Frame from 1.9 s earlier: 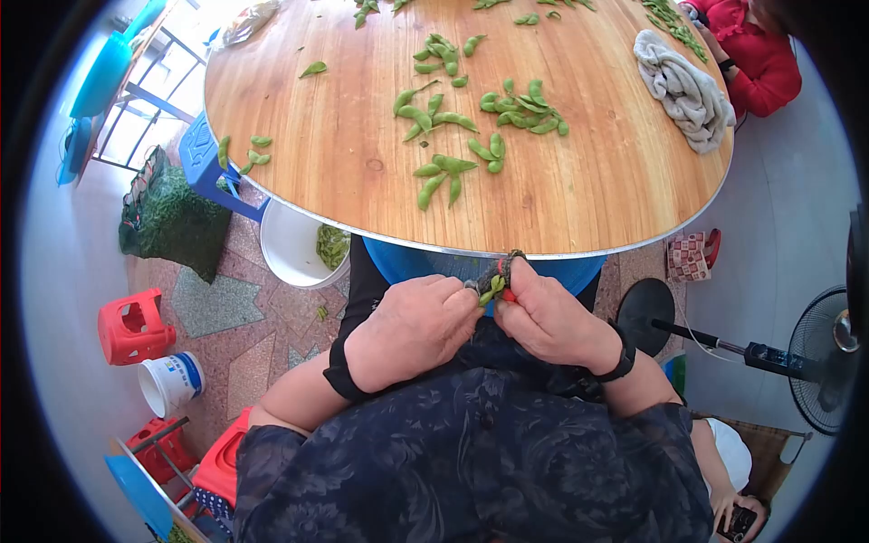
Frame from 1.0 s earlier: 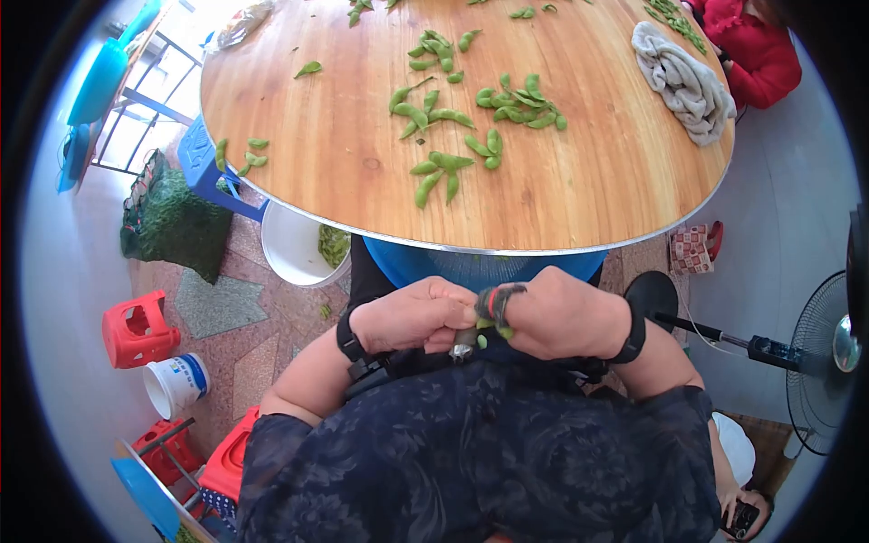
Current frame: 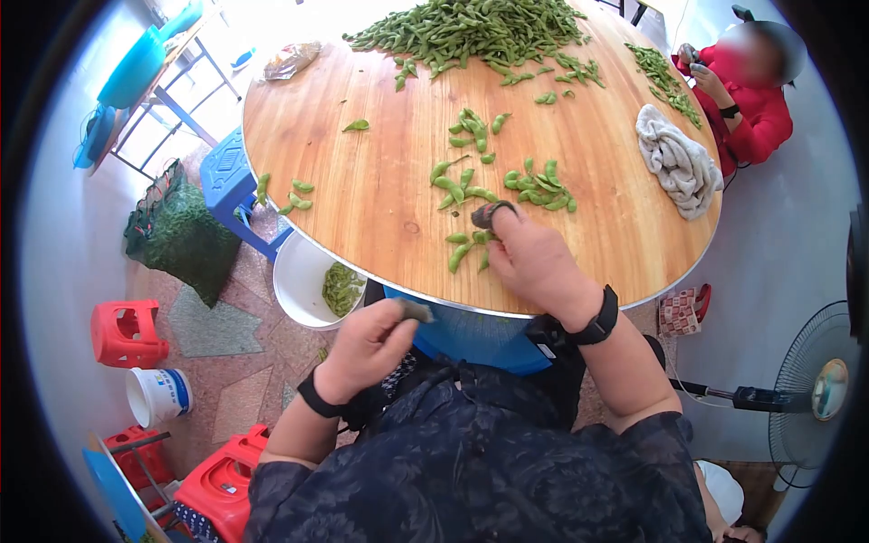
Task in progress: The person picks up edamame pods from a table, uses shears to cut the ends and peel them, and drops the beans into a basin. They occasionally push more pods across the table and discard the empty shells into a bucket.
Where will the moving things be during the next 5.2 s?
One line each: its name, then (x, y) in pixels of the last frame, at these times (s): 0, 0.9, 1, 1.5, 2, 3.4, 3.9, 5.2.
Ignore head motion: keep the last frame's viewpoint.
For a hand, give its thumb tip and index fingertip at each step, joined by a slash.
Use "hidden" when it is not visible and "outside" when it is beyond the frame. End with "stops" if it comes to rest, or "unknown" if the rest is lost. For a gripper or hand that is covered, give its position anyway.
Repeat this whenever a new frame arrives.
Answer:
red-handled shears: hidden (521, 324) (522, 327) (516, 346) (542, 334) (521, 348) (515, 349) hidden
green edamame pod: (485, 259) (495, 322) (498, 326) (500, 345) (501, 338) (505, 338) (503, 343) hidden
long green edamame pod: (459, 255) (459, 255) (459, 255) (459, 255) (459, 255) (459, 255) (459, 255) (490, 241)
left hand: (409, 326)/(420, 318) (489, 338)/(487, 337) (493, 343)/(486, 340) (492, 345)/(484, 361) (494, 335)/(493, 356) (489, 358)/(475, 364) (487, 345)/(478, 362) (405, 323)/(414, 317)
right hand: (498, 242)/(493, 224) (513, 334)/(512, 321) (514, 338)/(514, 323) (511, 349)/(499, 337) (530, 337)/(523, 336) (517, 355)/(505, 346) (505, 350)/(499, 340) (499, 254)/(491, 235)

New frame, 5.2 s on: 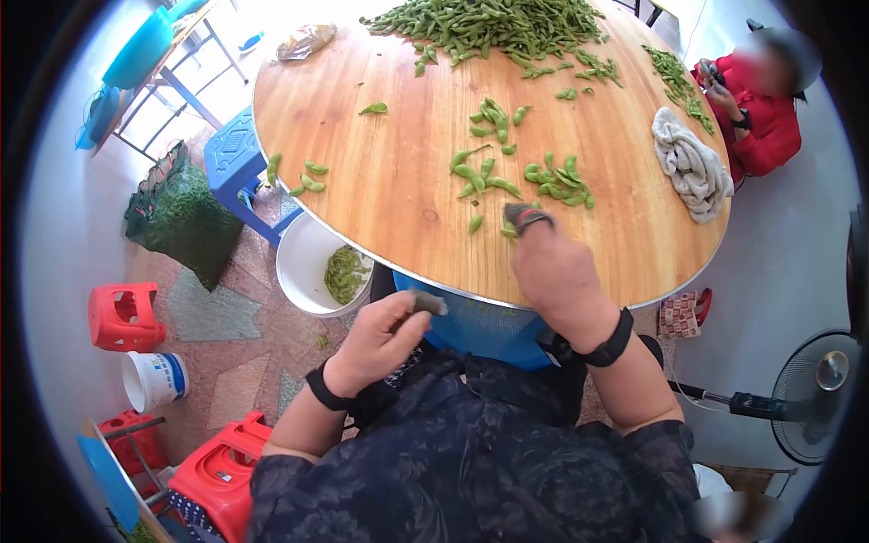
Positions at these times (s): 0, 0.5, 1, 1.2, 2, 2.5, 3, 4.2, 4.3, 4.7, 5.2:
red-handled shears: hidden (563, 315) (541, 331) (537, 334) (530, 357) (535, 353) hidden (557, 309) (544, 311) (533, 329) (527, 345)
long green edamame pod: (511, 232) (512, 317) (514, 321) (516, 330) (511, 329) (511, 347) (492, 348) hidden hidden hidden hidden
long green edamame pod: (513, 228) (513, 228) (513, 228) (513, 228) (513, 228) (513, 228) (513, 228) (487, 297) (489, 303) (499, 328) (499, 349)
left hand: (421, 313)/(430, 306) (506, 322)/(510, 336) (510, 336)/(506, 341) (508, 344)/(493, 343) (508, 346)/(486, 349) (504, 346)/(486, 367) (486, 350)/(460, 363) (494, 305)/(499, 322) (496, 313)/(498, 332) (499, 344)/(481, 353) (493, 362)/(472, 359)
right hand: (521, 246)/(514, 226) (546, 316)/(541, 286) (537, 340)/(533, 339) (532, 339)/(527, 339) (520, 332)/(513, 336) (519, 353)/(537, 343) (536, 345)/(540, 331) (544, 315)/(542, 301) (535, 319)/(531, 306) (528, 339)/(527, 340) (521, 353)/(512, 349)

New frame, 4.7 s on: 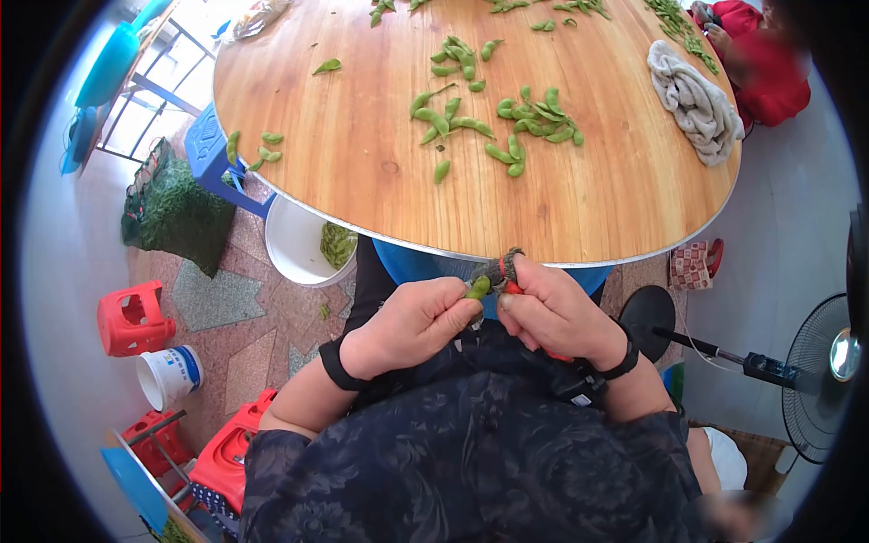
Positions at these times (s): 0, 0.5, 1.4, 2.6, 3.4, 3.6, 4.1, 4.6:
red-handled shears: (513, 289) (508, 308) (514, 330) hidden hidden hidden hidden hidden
long green edamame pod: (478, 288) (478, 313) (488, 298) (487, 312) hidden hidden hidden hidden
short green edamame pod: (441, 171) (441, 171) (441, 171) (441, 171) hidden hidden hidden (465, 302)
left hand: (476, 308)/(458, 318) (470, 328)/(447, 326) (489, 310)/(465, 305) (475, 324)/(454, 323) (357, 277)/(366, 267) (416, 274)/(421, 284) (438, 288)/(447, 318) (463, 312)/(461, 325)
right hand: (508, 300)/(508, 301) (500, 317)/(491, 313) (498, 300)/(493, 306) (502, 313)/(518, 307) (457, 178)/(449, 167) (462, 189)/(453, 181) (468, 330)/(472, 316) (496, 303)/(503, 298)

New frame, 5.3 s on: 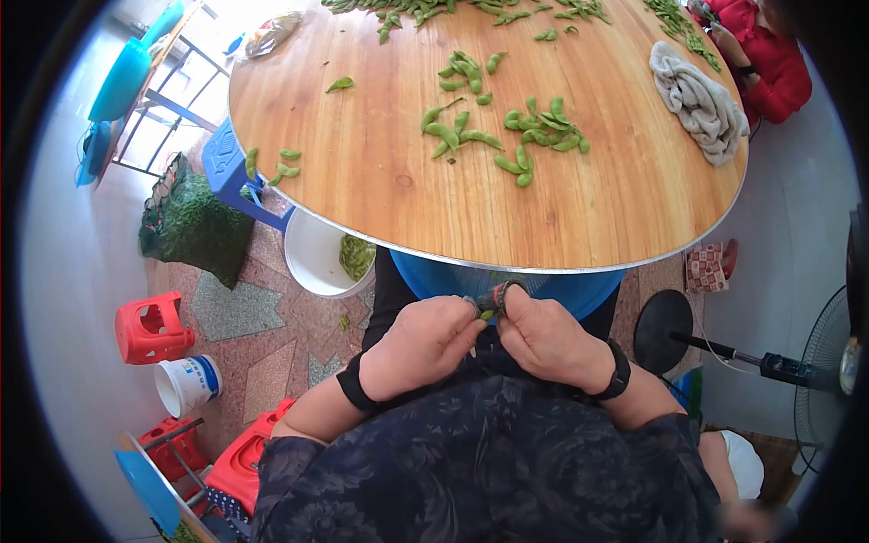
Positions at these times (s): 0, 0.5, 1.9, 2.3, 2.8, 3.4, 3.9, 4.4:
red-handled shears: hidden hidden hidden (532, 263) (525, 274) (510, 288) (507, 294) (513, 324)
short green edamame pod: (487, 315) (512, 307) hidden hidden hidden hidden hidden hidden
green edamame pod: (523, 159) (523, 159) hidden (490, 249) (462, 265) (483, 283) (486, 292) (488, 291)
left hand: (480, 327)/(463, 328) (509, 303)/(498, 314) (334, 283)/(326, 262) (457, 281)/(479, 273) (456, 271)/(474, 282) (473, 300)/(465, 313) (475, 309)/(460, 313) (472, 308)/(455, 305)
right hand: (502, 324)/(505, 309) (532, 312)/(539, 300) (521, 163)/(527, 147) (512, 257)/(509, 216) (515, 284)/(514, 269) (509, 298)/(505, 297) (506, 300)/(492, 297) (498, 303)/(486, 302)

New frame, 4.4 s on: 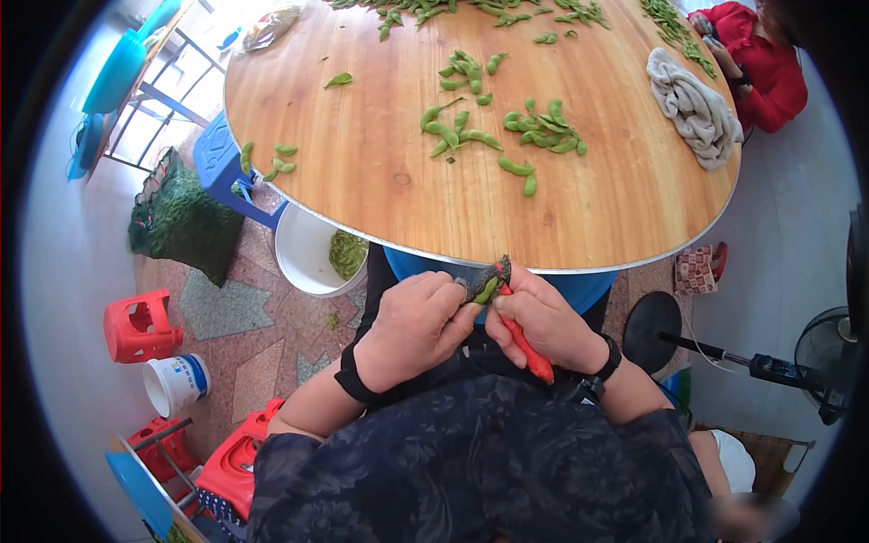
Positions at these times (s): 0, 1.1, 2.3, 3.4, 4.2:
red-handled shears: (512, 323) (515, 330) (512, 335) hidden (591, 237)
green edamame pod: (486, 291) (489, 312) (484, 307) (415, 283) hidden
short green edamame pod: (530, 185) (530, 185) (530, 185) (530, 185) (541, 241)
left hand: (470, 308)/(454, 304) (478, 324)/(477, 337) (473, 302)/(465, 327) (409, 289)/(402, 307) (467, 292)/(478, 285)
right hand: (497, 303)/(485, 301) (502, 322)/(493, 320) (498, 311)/(488, 315) (538, 306)/(542, 303) (570, 225)/(574, 188)

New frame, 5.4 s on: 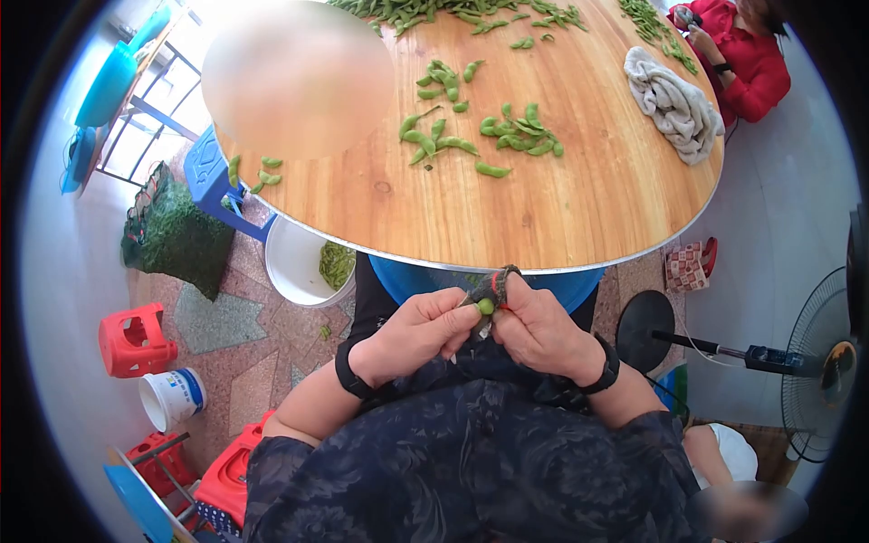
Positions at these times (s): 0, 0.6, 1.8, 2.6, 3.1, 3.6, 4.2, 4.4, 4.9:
red-handled shears: (502, 310) (527, 300) (508, 241) (507, 300) (506, 330) (498, 307) hidden hidden hidden
short green edamame pod: (486, 307) (507, 316) hidden hidden hidden hidden hidden hidden hidden
green edamame pod: (492, 171) (492, 171) (464, 241) (480, 301) (476, 317) (466, 306) (454, 324) (359, 288) hidden
left hand: (477, 314)/(466, 333) (499, 321)/(488, 328) (448, 286)/(458, 252) (478, 323)/(452, 326) (469, 325)/(457, 347) (457, 317)/(448, 335) (442, 336)/(422, 344) (361, 300)/(350, 317) (344, 290)/(344, 286)
right hand: (495, 314)/(491, 300) (521, 318)/(513, 311) (475, 233)/(474, 201) (503, 310)/(502, 306) (486, 317)/(473, 317) (477, 311)/(479, 308) (498, 303)/(505, 292) (515, 299)/(529, 291) (472, 147)/(465, 130)

